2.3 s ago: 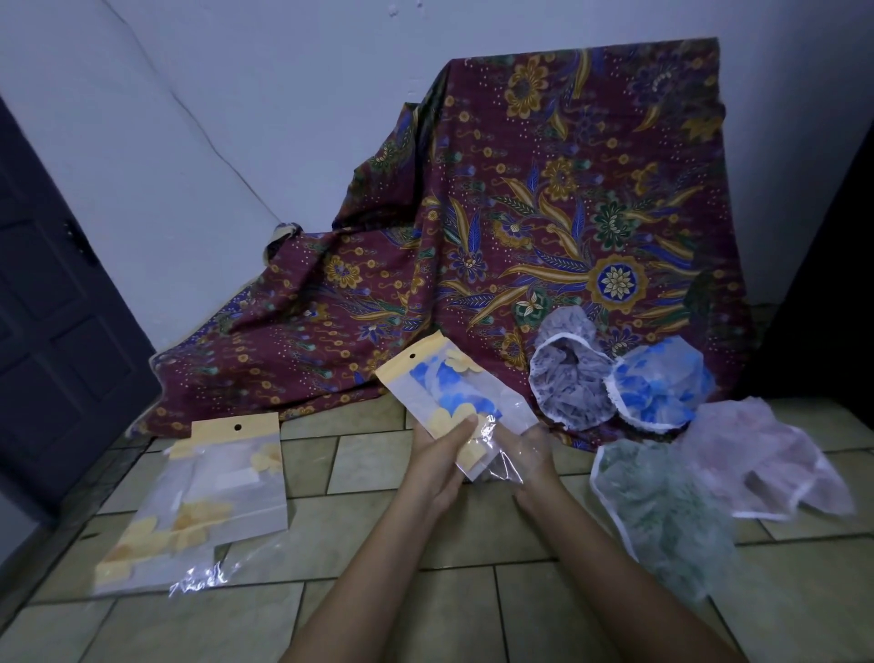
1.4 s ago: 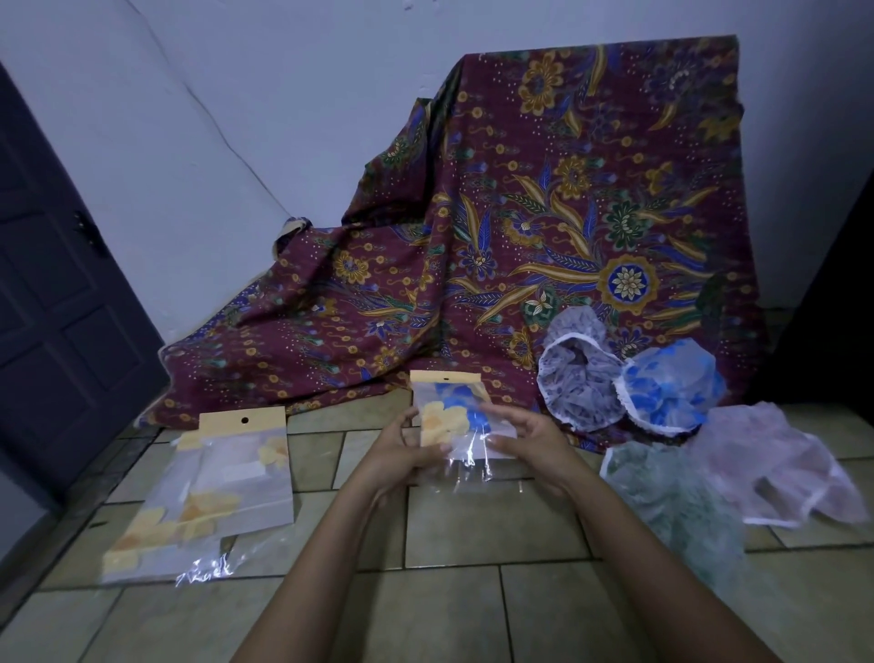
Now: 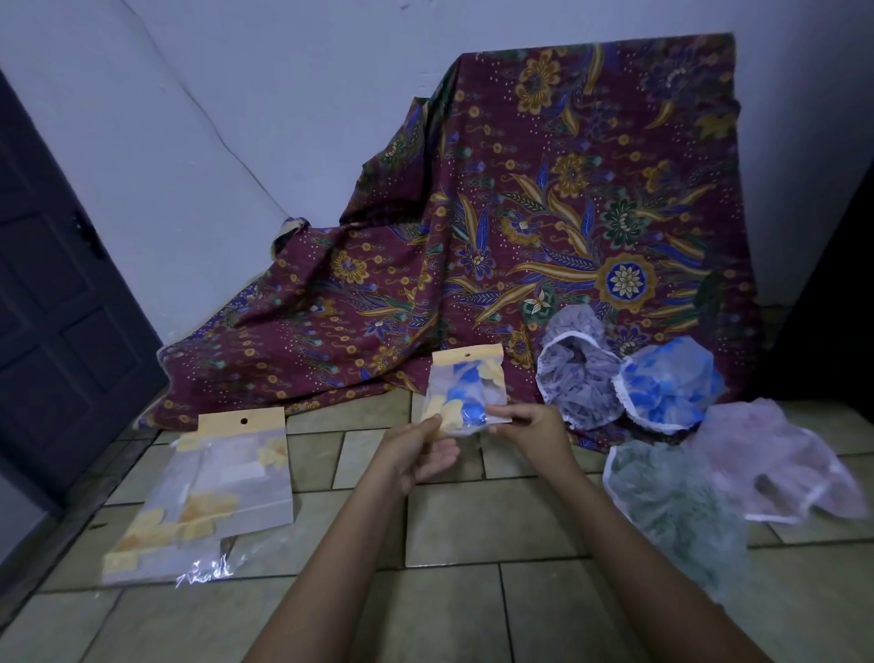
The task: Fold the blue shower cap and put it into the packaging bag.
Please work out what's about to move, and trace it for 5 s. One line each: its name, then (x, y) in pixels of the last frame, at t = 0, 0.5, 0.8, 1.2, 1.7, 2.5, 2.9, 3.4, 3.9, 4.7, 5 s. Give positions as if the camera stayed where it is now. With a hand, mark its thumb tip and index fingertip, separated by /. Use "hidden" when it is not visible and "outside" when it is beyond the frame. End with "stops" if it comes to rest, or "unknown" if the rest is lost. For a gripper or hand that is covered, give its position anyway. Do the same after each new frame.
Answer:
packaging bag with blue shower cap: (464, 391) (459, 408) (456, 385) (464, 370) (460, 379) (458, 383) (423, 377) (444, 394) (454, 401) (450, 412) (432, 420)
left hand: (446, 418)/(448, 432) (440, 433)/(437, 436) (443, 430)/(438, 429) (450, 436)/(443, 429) (451, 429)/(419, 411) (438, 442)/(426, 425) (451, 401)/(451, 390) (454, 429)/(451, 403) (454, 433)/(446, 422) (427, 447)/(425, 450) (408, 456)/(409, 456)
right hand: (492, 430)/(491, 405) (488, 428)/(484, 410) (482, 418)/(483, 417) (488, 411)/(489, 409) (486, 417)/(490, 407) (482, 429)/(494, 430) (452, 446)/(443, 430) (458, 423)/(474, 404) (461, 430)/(470, 425) (486, 423)/(487, 432) (472, 434)/(471, 435)

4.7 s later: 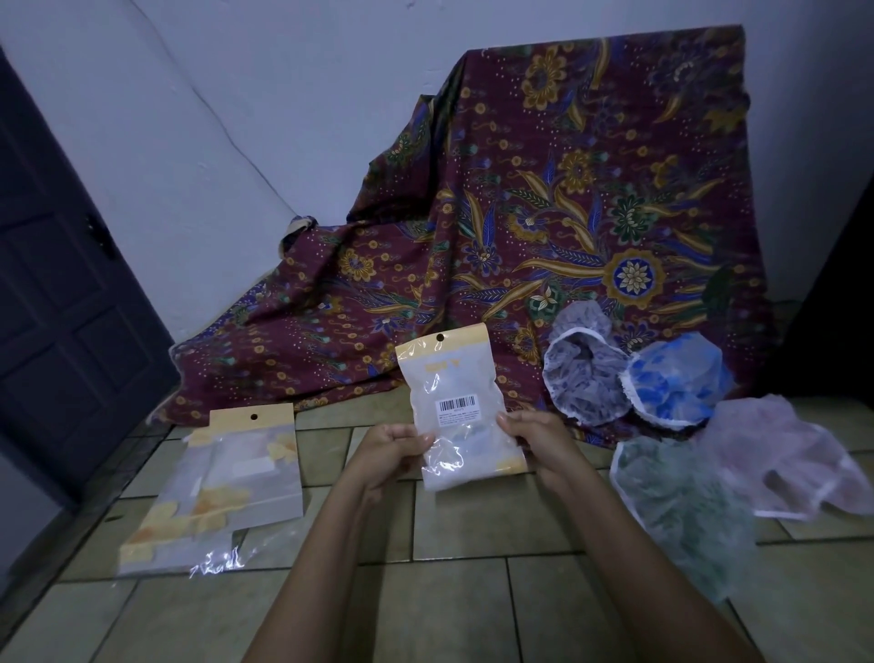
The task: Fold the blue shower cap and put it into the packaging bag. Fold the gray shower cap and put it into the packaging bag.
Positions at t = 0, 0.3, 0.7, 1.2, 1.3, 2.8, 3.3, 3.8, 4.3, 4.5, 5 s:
packaging bag with blue shower cap: (457, 407) (426, 415) (361, 362) (344, 426) (342, 427) (355, 409) (315, 413) stops
gray patterned shower cap: (584, 366) (584, 366) (584, 366) (584, 366) (584, 366) (584, 366) (458, 395) (454, 397) (458, 405) (462, 423) (446, 465)
left hand: (434, 442)/(433, 445) (415, 451)/(417, 451) (379, 432)/(374, 428) (383, 444)/(351, 416) (384, 446)/(376, 423) (417, 431)/(391, 409) (445, 405)/(410, 390) (417, 403)/(401, 384) (396, 415)/(407, 401) (390, 437)/(408, 422) (383, 436)/(389, 443)
right hand: (493, 419)/(493, 427) (479, 429)/(478, 430) (463, 383)/(463, 383) (424, 438)/(425, 418) (417, 454)/(415, 433) (506, 417)/(535, 385) (471, 423)/(471, 440) (483, 387)/(483, 389) (521, 401)/(503, 390) (521, 410)/(506, 390) (507, 403)/(512, 408)

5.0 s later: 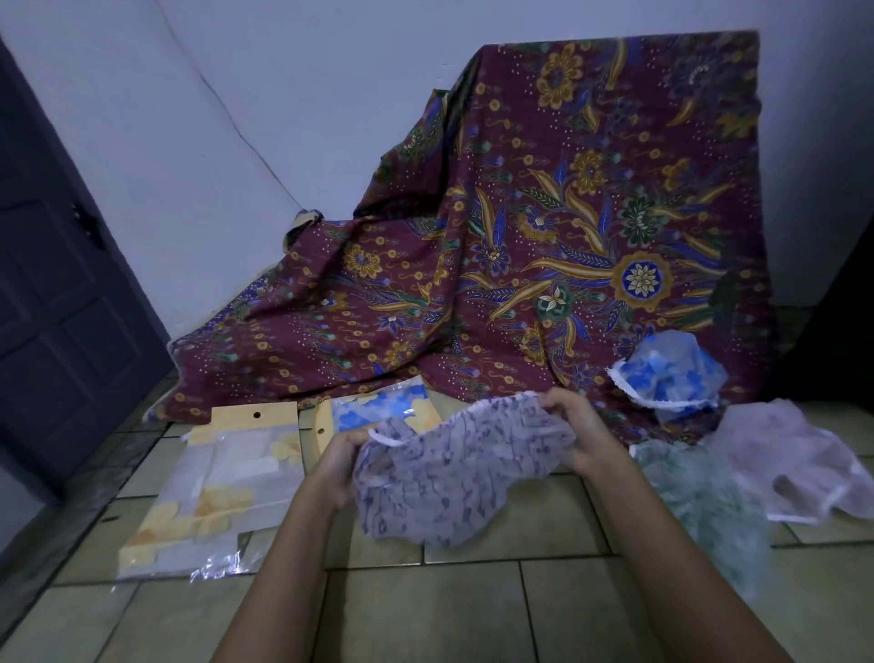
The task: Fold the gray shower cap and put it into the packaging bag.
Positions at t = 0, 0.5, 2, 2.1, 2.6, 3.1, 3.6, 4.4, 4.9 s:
gray patterned shower cap: (457, 466) (475, 428) (432, 392) (432, 391) (453, 412) (429, 405) (430, 408) (453, 468) (460, 448)
left hand: (395, 437)/(403, 445) (433, 433)/(435, 390) (406, 416)/(405, 424) (404, 415)/(405, 427) (443, 457)/(406, 417) (350, 392)/(423, 397) (395, 427)/(400, 426) (445, 379)/(448, 395) (382, 404)/(389, 407)
right hand: (523, 405)/(527, 410) (533, 378)/(514, 384) (448, 422)/(458, 408) (465, 423)/(474, 411) (532, 400)/(526, 389) (491, 395)/(500, 367) (509, 408)/(508, 409) (500, 370)/(492, 359) (544, 371)/(552, 370)

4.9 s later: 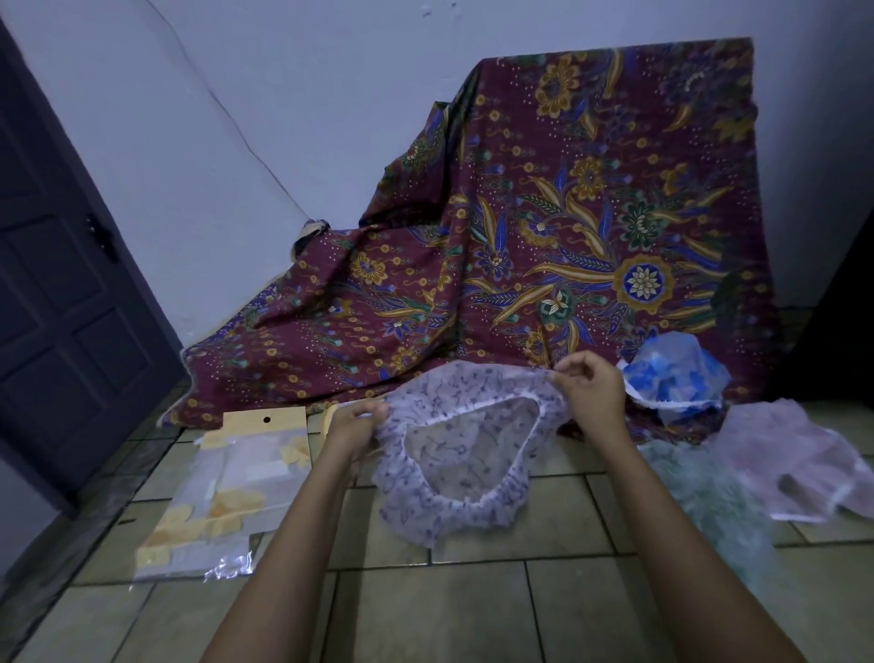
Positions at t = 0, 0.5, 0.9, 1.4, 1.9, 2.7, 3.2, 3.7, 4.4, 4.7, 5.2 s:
gray patterned shower cap: (464, 448) (454, 434) (462, 460) (443, 489) (438, 465) (442, 461) (458, 462) (444, 479) (433, 434) (435, 457) (448, 490)
left hand: (387, 407)/(395, 411) (379, 397)/(386, 419) (371, 418)/(377, 419) (443, 381)/(434, 390) (391, 357)/(392, 372) (430, 360)/(414, 370) (396, 384)/(393, 391) (438, 378)/(415, 390) (354, 373)/(348, 398) (359, 394)/(365, 411) (355, 442)/(349, 427)
right hand: (546, 373)/(553, 371) (507, 406)/(501, 409) (537, 400)/(532, 409) (499, 380)/(490, 392) (498, 413)/(495, 419) (503, 390)/(496, 409) (526, 368)/(523, 389) (502, 365)/(493, 372) (519, 394)/(523, 420) (522, 410)/(523, 423) (543, 468)/(550, 466)

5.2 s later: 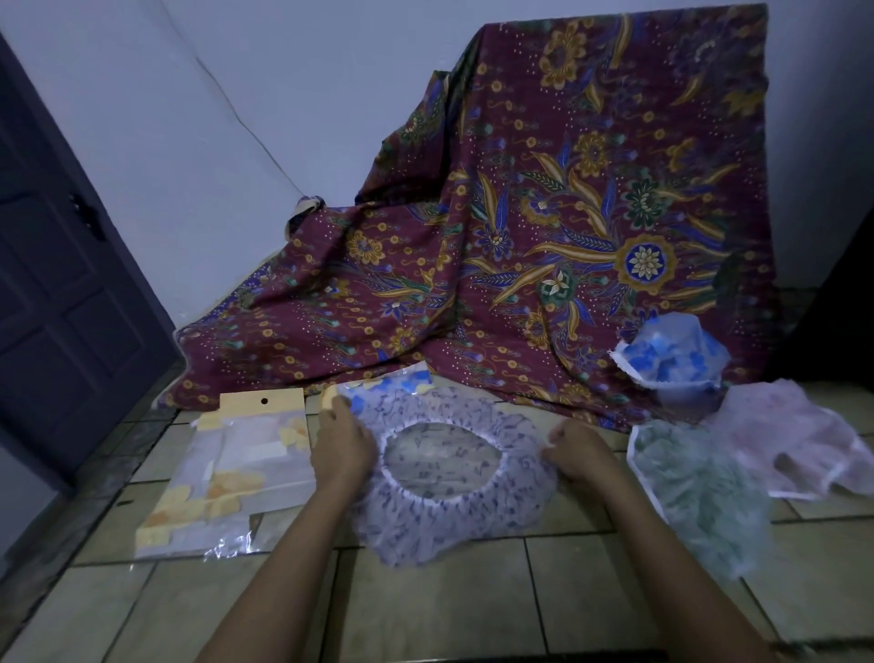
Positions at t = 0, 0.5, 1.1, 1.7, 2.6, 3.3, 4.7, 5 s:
gray patterned shower cap: (448, 469) (449, 493) (448, 462) (434, 460) (441, 472) (450, 473) (454, 447) (459, 450)
left hand: (355, 423)/(348, 407) (451, 446)/(442, 414) (432, 468)/(429, 425) (426, 481)/(433, 425) (429, 476)/(425, 412) (359, 446)/(390, 420) (357, 450)/(354, 437) (420, 447)/(416, 384)
right hand: (542, 447)/(549, 446) (444, 445)/(443, 404) (460, 410)/(472, 392) (427, 540)/(432, 458) (449, 558)/(449, 470) (537, 482)/(524, 462) (548, 448)/(555, 462) (514, 414)/(547, 450)

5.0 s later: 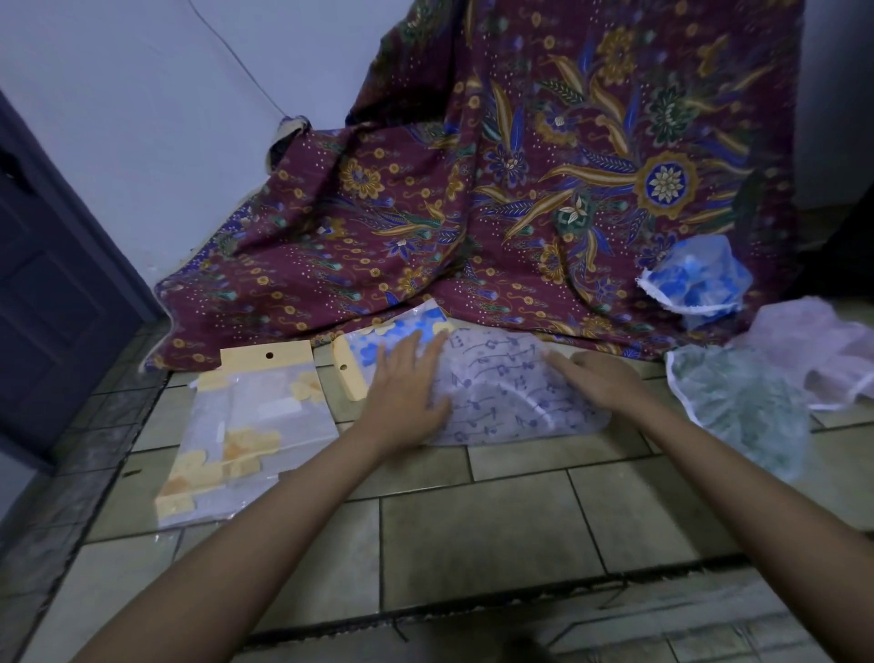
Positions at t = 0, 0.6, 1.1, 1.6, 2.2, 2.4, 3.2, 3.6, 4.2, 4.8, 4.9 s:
gray patterned shower cap: (492, 390) (499, 412) (500, 425) (501, 424) (505, 420) (500, 416) (496, 415) (504, 410) (500, 411) (503, 405) (503, 405)
left hand: (455, 389)/(441, 325) (487, 433)/(482, 372) (494, 445)/(494, 385) (483, 400)/(449, 360) (488, 391)/(464, 361) (473, 379)/(461, 353) (481, 442)/(461, 373) (474, 448)/(444, 381) (502, 479)/(491, 423) (525, 493)/(531, 438) (528, 488)/(517, 450)
right hand: (545, 350)/(581, 383) (551, 369)/(548, 373) (532, 376)/(534, 379) (526, 380)/(523, 374) (543, 374)/(527, 363) (509, 377)/(491, 350) (518, 421)/(518, 360) (577, 368)/(594, 345) (522, 377)/(520, 348) (547, 524)/(525, 449) (546, 509)/(531, 449)

